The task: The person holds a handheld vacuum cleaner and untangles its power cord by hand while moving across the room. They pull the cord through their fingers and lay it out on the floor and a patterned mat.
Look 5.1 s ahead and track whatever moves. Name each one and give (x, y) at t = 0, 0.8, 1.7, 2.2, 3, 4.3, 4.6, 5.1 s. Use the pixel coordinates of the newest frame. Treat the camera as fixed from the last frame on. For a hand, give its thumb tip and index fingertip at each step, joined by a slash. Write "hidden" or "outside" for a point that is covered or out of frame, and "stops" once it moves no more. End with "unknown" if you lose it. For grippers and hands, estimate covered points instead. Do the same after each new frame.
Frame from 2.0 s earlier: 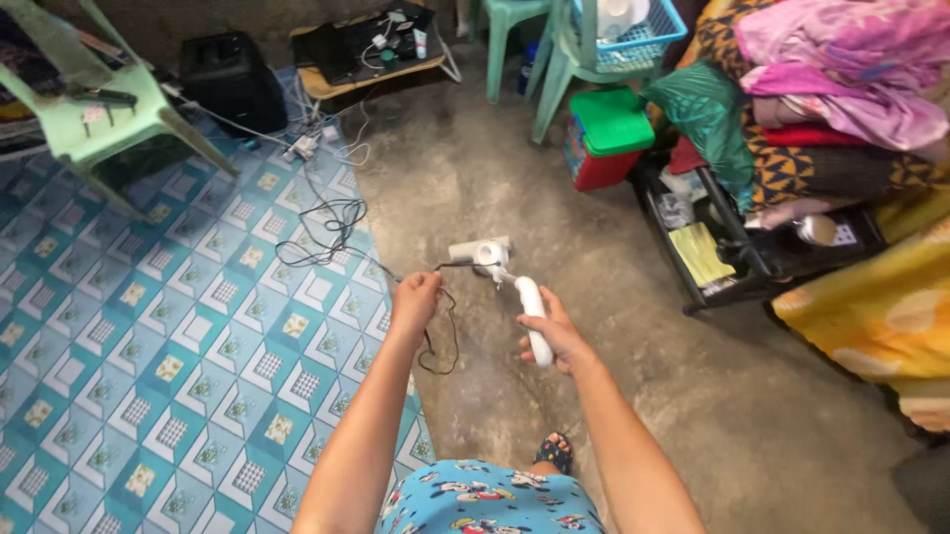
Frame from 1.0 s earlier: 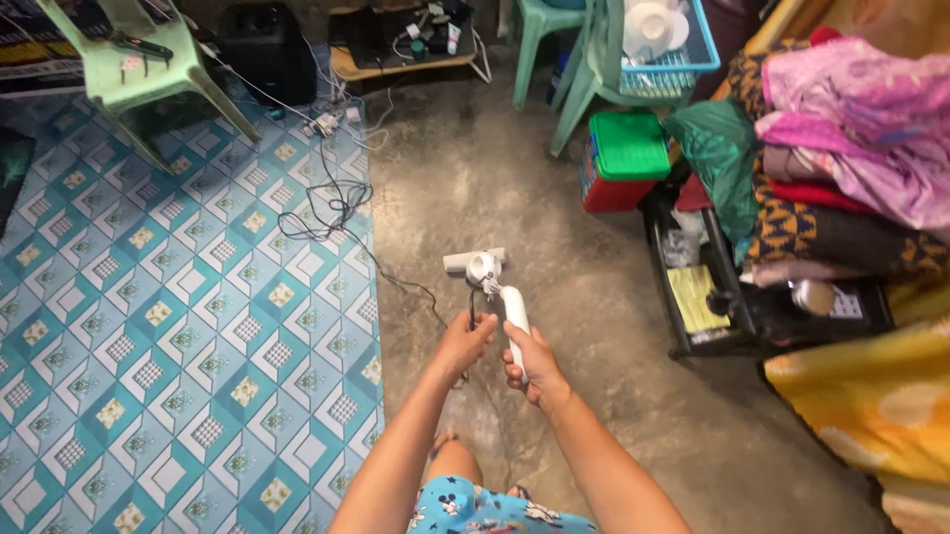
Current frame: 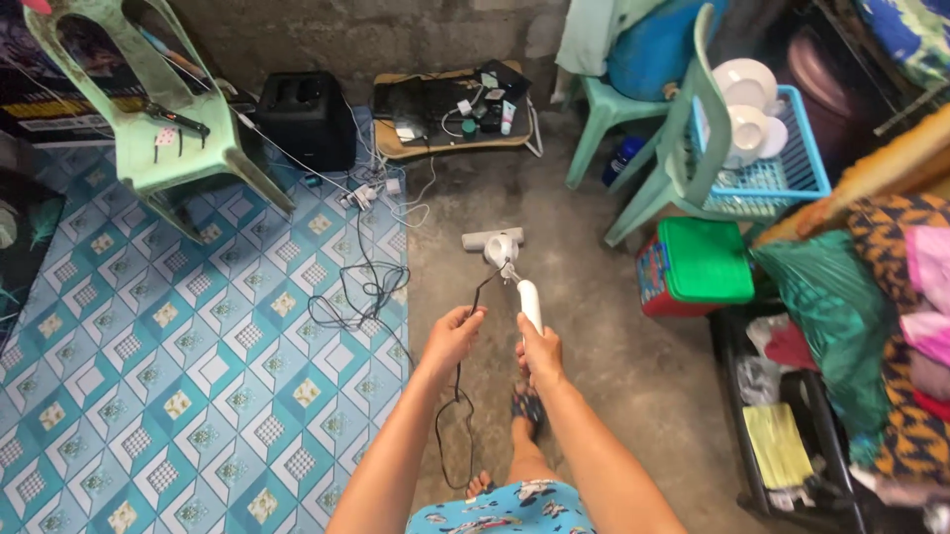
white stick vacuum cleaner: (508, 267) (497, 153) (476, 234) (452, 287) (440, 171) (438, 383) (439, 356) (421, 265)
black power cord: (408, 349) (391, 255) (365, 278) (351, 315) (357, 262) (339, 360) (341, 357) (349, 322)
left hand: (480, 315)/(486, 312) (480, 245)/(476, 247) (405, 266)/(410, 289) (389, 313)/(398, 332) (412, 294)/(406, 292) (388, 413)/(386, 411) (390, 421)/(388, 418) (357, 379)/(360, 383)
right hand: (522, 314)/(523, 332) (508, 214)/(512, 233) (486, 267)/(493, 284) (475, 318)/(482, 334) (453, 231)/(460, 244) (487, 443)/(493, 451) (491, 423)/(501, 434) (438, 329)/(444, 342)

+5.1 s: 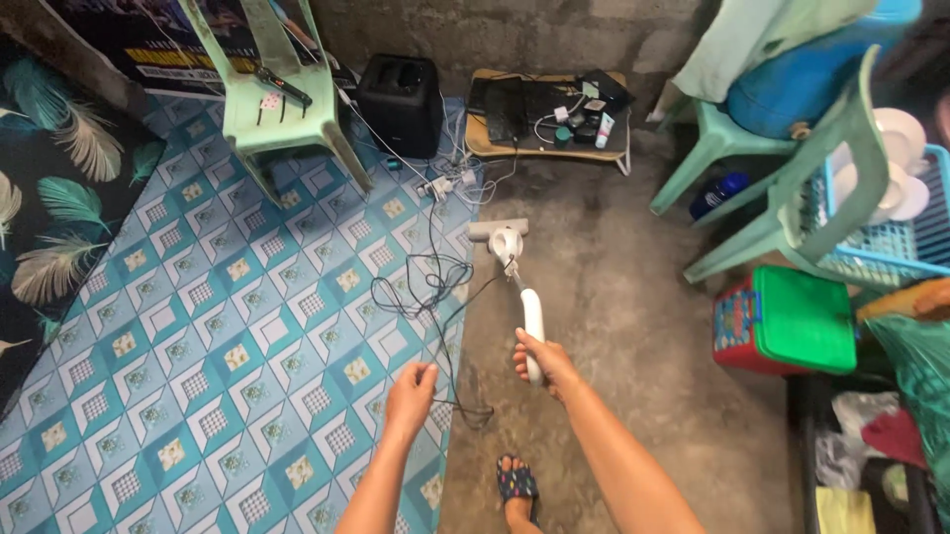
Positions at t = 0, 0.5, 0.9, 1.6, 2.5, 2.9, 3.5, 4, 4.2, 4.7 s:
white stick vacuum cleaner: (511, 264) (504, 258) (446, 346) (410, 320) (414, 197) (422, 267) (323, 400) (321, 327) (331, 269) (348, 218)
black power cord: (432, 309) (424, 297) (345, 362) (305, 338) (351, 254) (337, 276) (258, 321) (254, 299) (256, 285) (254, 224)
left hand: (433, 368)/(431, 372) (420, 353)/(421, 369) (313, 390)/(319, 405) (302, 388)/(307, 400) (347, 323)/(346, 325) (319, 346)/(317, 348) (250, 379)/(256, 375) (239, 392)/(242, 390) (251, 378)/(252, 371) (283, 331)/(282, 326)
right hand: (519, 332)/(519, 346) (512, 334)/(516, 343) (459, 409)/(463, 415) (421, 384)/(425, 390) (440, 266)/(448, 274) (452, 329)/(461, 341) (372, 463)/(380, 459) (336, 387)/(345, 382) (349, 337)/(357, 333) (378, 304)/(385, 306)

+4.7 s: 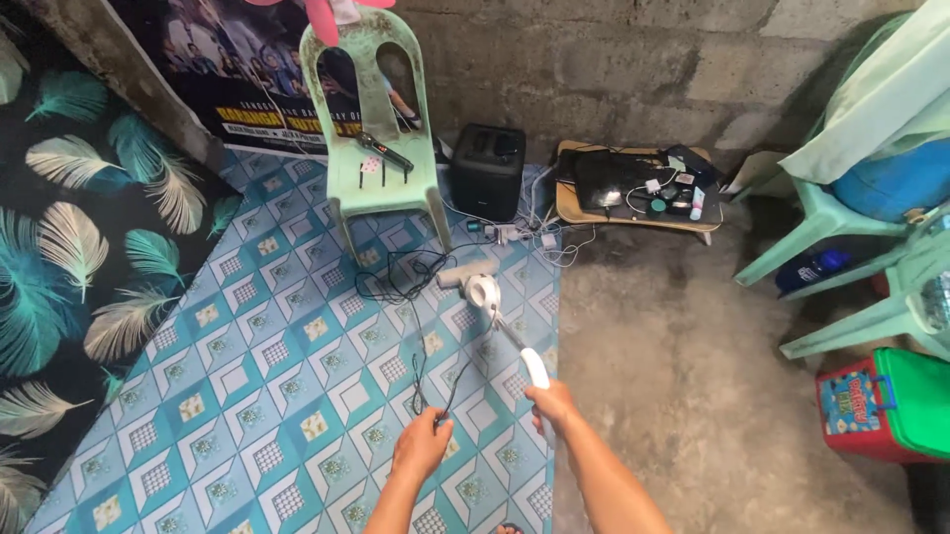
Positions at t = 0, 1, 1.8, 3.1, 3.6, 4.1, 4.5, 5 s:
white stick vacuum cleaner: (491, 309) (458, 531) (528, 365) (534, 459) outside outside outside (706, 509)
black power cord: (416, 319) (369, 453) (425, 401) (419, 451) (446, 516) outside outside (534, 509)
left hand: (450, 423)/(442, 416) (440, 533)/(436, 520) (487, 490)/(478, 501) outside outside outside outside outside
right hand: (527, 392)/(531, 393) outside (528, 411)/(532, 416) outside outside outside outside outside

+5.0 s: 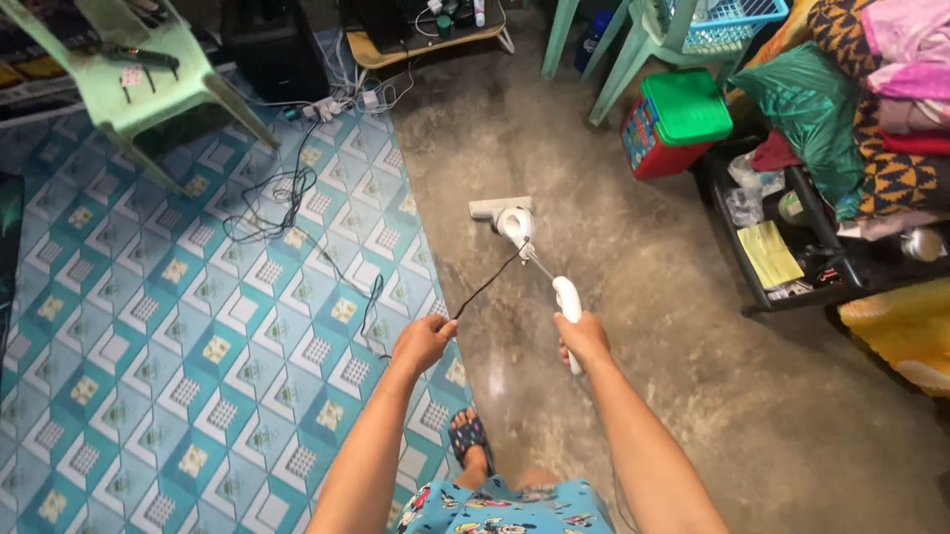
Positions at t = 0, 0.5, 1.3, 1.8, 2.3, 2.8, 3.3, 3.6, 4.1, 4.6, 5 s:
white stick vacuum cleaner: (525, 246) (501, 163) (468, 50) (413, 67) (408, 148) (354, 196) (472, 180) (544, 152) (515, 164) (359, 198) (266, 175)
black power cord: (364, 292) (318, 211) (261, 76) (284, 62) (305, 119) (265, 170) (357, 118) (390, 103) (363, 118) (267, 142) (246, 155)
left hand: (455, 323)/(451, 333) (425, 228)/(420, 232) (370, 62)/(371, 81) (335, 33)/(335, 48) (329, 109)/(334, 116) (302, 171)/(306, 176) (363, 122)/(366, 127) (406, 106)/(407, 116) (386, 125)/(383, 137) (272, 165)/(277, 173) (249, 167)/(253, 175)
right hand: (557, 315)/(565, 325) (521, 238)/(529, 246) (468, 107)/(474, 115) (394, 142)/(399, 152) (351, 209)/(357, 220) (304, 233)/(311, 243) (425, 209)/(423, 223) (490, 172)/(486, 186) (455, 207)/(446, 223) (296, 233)/(287, 245) (218, 182)/(228, 192)

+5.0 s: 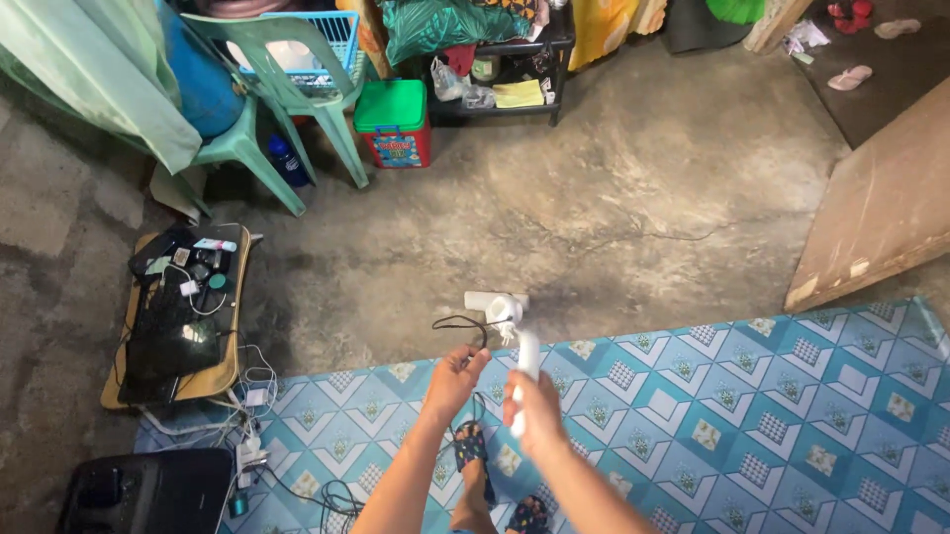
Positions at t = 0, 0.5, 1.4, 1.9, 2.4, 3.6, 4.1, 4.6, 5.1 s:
white stick vacuum cleaner: (509, 322) (499, 240) (534, 219) (558, 340) (560, 429) (430, 472) (428, 387) (411, 451) outside
black power cord: (468, 363) (450, 301) (460, 302) (420, 513) outside outside outside outside outside
left hand: (487, 353)/(487, 362) (468, 291)/(472, 301) (462, 307)/(466, 312) (503, 432)/(503, 429) (490, 489)/(485, 479) outside outside outside outside
right hand: (512, 370)/(515, 372) (482, 277)/(487, 283) (550, 281)/(564, 285) (583, 412)/(585, 412) (581, 500)/(587, 498) outside (459, 478)/(467, 473) (425, 532)/(434, 530) outside

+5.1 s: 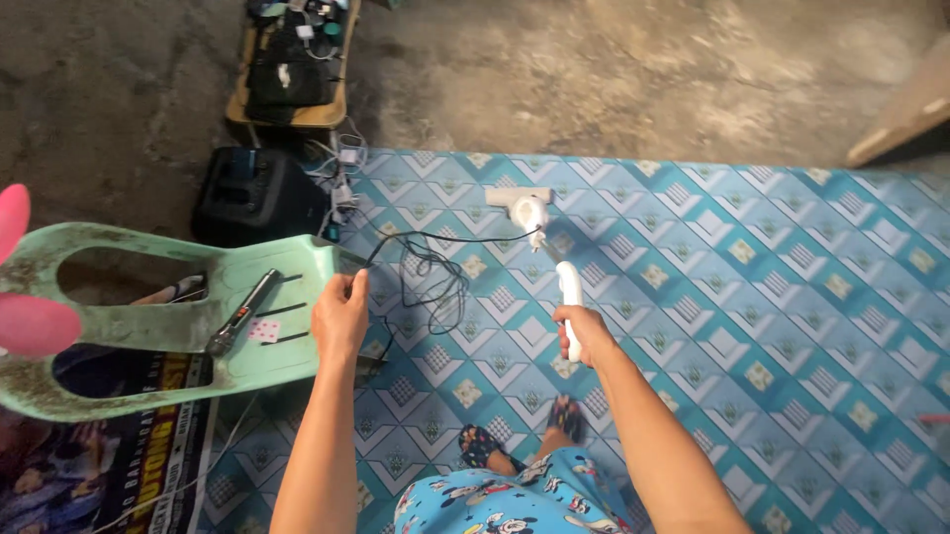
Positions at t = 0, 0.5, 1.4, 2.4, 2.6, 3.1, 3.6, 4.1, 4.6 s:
white stick vacuum cleaner: (536, 231) (591, 298) (675, 385) (607, 267) (618, 225) (622, 154) (630, 140) (605, 167) (591, 237)
black power cord: (423, 270) (485, 305) (553, 343) (480, 300) (487, 269) (485, 212) (476, 170) (485, 209) (457, 250)
left hand: (364, 273)/(356, 285) (491, 332)/(482, 330) (589, 373)/(582, 361) (479, 303)/(473, 296) (488, 266)/(475, 262) (488, 174)/(475, 174) (495, 170)/(484, 172) (543, 226)/(533, 239) (530, 258)/(533, 259)
right hand: (555, 316)/(559, 320) (632, 396)/(635, 398) (733, 465)/(729, 461) (605, 334)/(606, 337) (610, 290)/(610, 294) (618, 207)/(618, 217) (633, 193)/(633, 205) (588, 236)/(577, 249) (557, 304)/(558, 309)

